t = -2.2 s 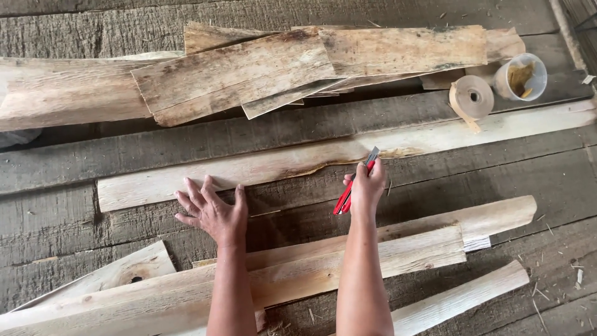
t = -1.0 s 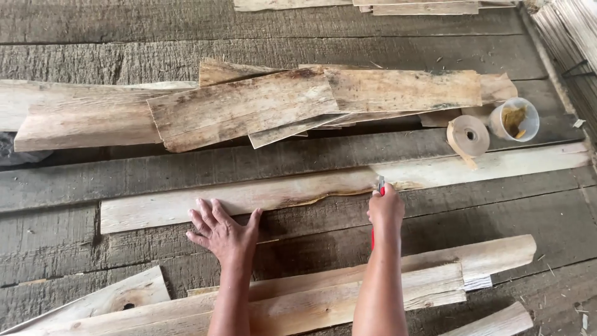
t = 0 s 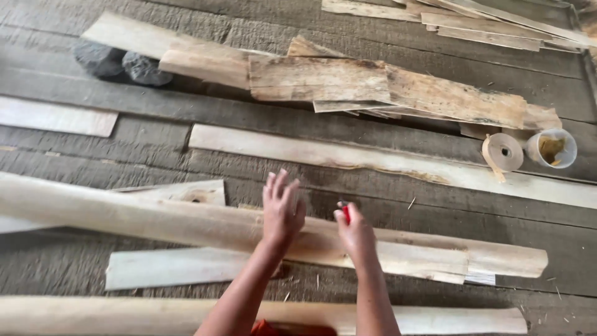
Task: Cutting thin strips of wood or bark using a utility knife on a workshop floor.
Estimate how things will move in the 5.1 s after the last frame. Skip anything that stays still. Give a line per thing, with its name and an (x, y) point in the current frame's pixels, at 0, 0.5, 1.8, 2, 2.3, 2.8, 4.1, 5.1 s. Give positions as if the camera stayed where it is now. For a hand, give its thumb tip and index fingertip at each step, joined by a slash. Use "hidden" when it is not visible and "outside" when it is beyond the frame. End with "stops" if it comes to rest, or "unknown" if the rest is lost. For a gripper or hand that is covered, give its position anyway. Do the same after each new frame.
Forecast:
red utility knife: (345, 213) (309, 287) (224, 258) (192, 267) (189, 218) (174, 209) (295, 192) (233, 182)
short pale veneer piece: (187, 267) (187, 267) (181, 267) (160, 278) (104, 283) (74, 279) (205, 150) (201, 154)
long yellowish veneer strip: (187, 224) (187, 224) (187, 224) (187, 224) (175, 217) (153, 235) (36, 146) (36, 146)
long veneer strip with small knot: (261, 315) (220, 311) (278, 247) stops
left hand: (301, 202)/(299, 182) (274, 313)/(273, 287) (178, 298)/(176, 272) (160, 284)/(167, 267) (89, 290)/(96, 281) (49, 268)/(70, 261) (128, 163)/(116, 147) (205, 178)/(198, 138)
right hand: (337, 214)/(339, 212) (296, 297)/(295, 271) (214, 266)/(214, 255) (185, 285)/(183, 269) (180, 233)/(187, 207) (160, 216)/(179, 208) (286, 173)/(307, 169) (222, 160)/(237, 162)

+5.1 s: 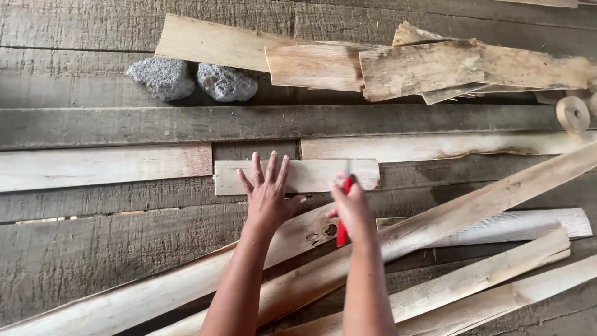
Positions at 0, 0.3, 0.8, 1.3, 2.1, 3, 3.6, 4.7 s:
red utility knife: (344, 205) (326, 210) (317, 212) (317, 210) (318, 207) (309, 200) (310, 208) (318, 239)
right hand: (332, 184)/(337, 180) (308, 193)/(315, 187) (298, 197)/(307, 188) (299, 197)/(309, 186) (312, 188)/(317, 191) (302, 183)/(306, 185) (303, 191)/(308, 193) (311, 213)/(314, 217)

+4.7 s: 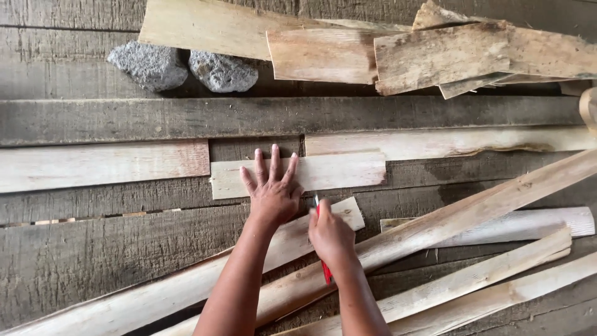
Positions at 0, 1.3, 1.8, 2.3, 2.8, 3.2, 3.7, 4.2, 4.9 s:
red utility knife: (322, 237) (317, 197) (318, 233) (324, 237) (316, 202) (320, 205) (316, 220) (317, 242) (310, 280)
short pale veneer piece: (298, 175) (300, 174) (298, 176) (298, 177) (299, 178) (299, 177) (298, 178) (296, 176) (306, 199)
left hand: (301, 187)/(293, 156) (297, 190)/(294, 155) (301, 189)/(294, 157) (298, 190)/(293, 158) (299, 191)/(293, 158) (297, 191)/(294, 158) (301, 190)/(293, 157) (299, 188)/(292, 156) (295, 191)/(298, 176)
right hand: (315, 211)/(318, 213) (309, 177)/(310, 178) (313, 210)/(315, 209) (312, 206)/(319, 210) (308, 183)/(313, 185) (308, 181)/(313, 182) (307, 195)/(312, 197) (313, 216)/(316, 212) (349, 208)/(345, 215)

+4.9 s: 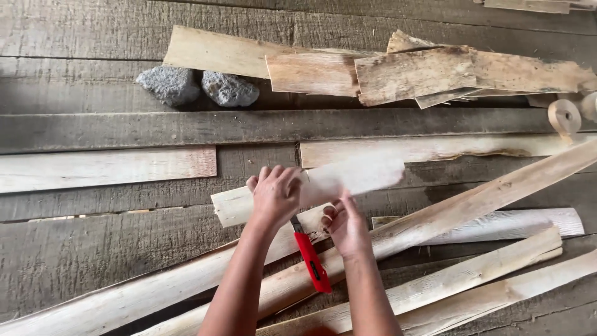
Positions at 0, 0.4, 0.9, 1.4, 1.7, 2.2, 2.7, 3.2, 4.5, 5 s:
red utility knife: (311, 256) (311, 256) (311, 256) (311, 256) (311, 256) (311, 256) (309, 232) (308, 193) (308, 262) (308, 262)
short pale veneer piece: (308, 189) (273, 212) (262, 209) (286, 166) (276, 160) (282, 163) (253, 183) (251, 200) (260, 191) (271, 161)
small veneer offcut: hidden (358, 192) (387, 236) stops
left hand: (298, 184)/(300, 172) (291, 200)/(295, 180) (298, 195)/(308, 162) (241, 186)/(227, 161) (246, 180)/(234, 160) (260, 181)/(237, 152) (282, 204)/(273, 169) (286, 208)/(275, 176) (280, 201)/(283, 171) (240, 183)/(228, 161)
right hand: (346, 193)/(343, 201) (332, 207)/(342, 204) (325, 208)/(339, 185) (325, 176)/(332, 165) (316, 166)/(322, 158) (322, 166)/(329, 156) (310, 247)/(317, 232) (311, 206)/(309, 185) (299, 198)/(304, 187) (305, 168)/(318, 159)

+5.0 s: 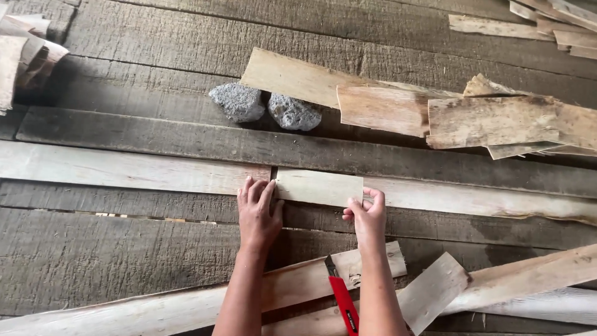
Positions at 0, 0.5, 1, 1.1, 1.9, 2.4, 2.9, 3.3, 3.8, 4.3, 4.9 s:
red utility knife: (342, 297) (342, 297) (342, 297) (342, 297) (342, 297) (339, 255) (358, 272) (408, 302) (453, 307) (462, 286) (449, 247)
short pale veneer piece: (319, 189) (317, 184) (313, 183) (313, 183) (312, 185) (338, 187) stops
long yellowish veneer strip: (556, 332) (556, 332) (556, 332) (556, 332) (556, 332) (556, 332) (556, 332) outside outside outside outside
long tan veneer strip: (471, 289) (471, 289) (471, 289) (471, 289) (471, 289) (471, 289) (471, 289) (471, 289) (471, 289) (471, 289) (459, 283)
left hand: (284, 205)/(276, 183) (283, 198)/(279, 184) (281, 197)/(276, 182) (281, 197)/(276, 183) (281, 198)/(279, 180) (284, 253)/(287, 235) outside/(292, 313) outside outside (366, 318)/(349, 323) (384, 303)/(377, 269)
right hand: (351, 199)/(364, 190) (343, 204)/(356, 185) (344, 202)/(351, 184) (344, 203)/(351, 185) (341, 207)/(345, 185) (331, 283)/(346, 265) (360, 312)/(371, 292) outside/(418, 320) outside/(466, 330) (475, 304)/(477, 292) (463, 263)/(460, 250)

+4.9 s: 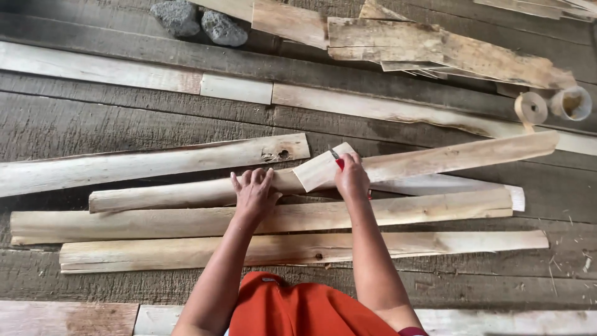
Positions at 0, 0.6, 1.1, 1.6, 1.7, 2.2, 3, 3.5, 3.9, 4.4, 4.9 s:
red utility knife: (341, 165) (343, 155) (359, 142) (252, 190) (297, 187) (380, 206) (324, 216) (143, 255) (38, 292) outside outside
long tan veneer strip: (326, 175) (318, 185) (326, 182) (331, 199) stops
white veneer strip with dark stain: (434, 185) (413, 164) (409, 151) (304, 157) (295, 164) (277, 203) (234, 249) outside outside outside outside
left hand: (276, 198)/(271, 171) (277, 200)/(278, 187) (273, 185)/(279, 170) (259, 186)/(262, 187) (231, 177)/(247, 180) (171, 214)/(185, 209) (211, 292)/(194, 277) outside outside outside outside
right hand: (340, 169)/(340, 160) (347, 160)/(338, 146) (357, 142)/(354, 131) (256, 184)/(240, 155) (284, 176)/(285, 171) (398, 192)/(388, 197) (321, 198)/(326, 207) (104, 243)/(108, 247) outside outside outside

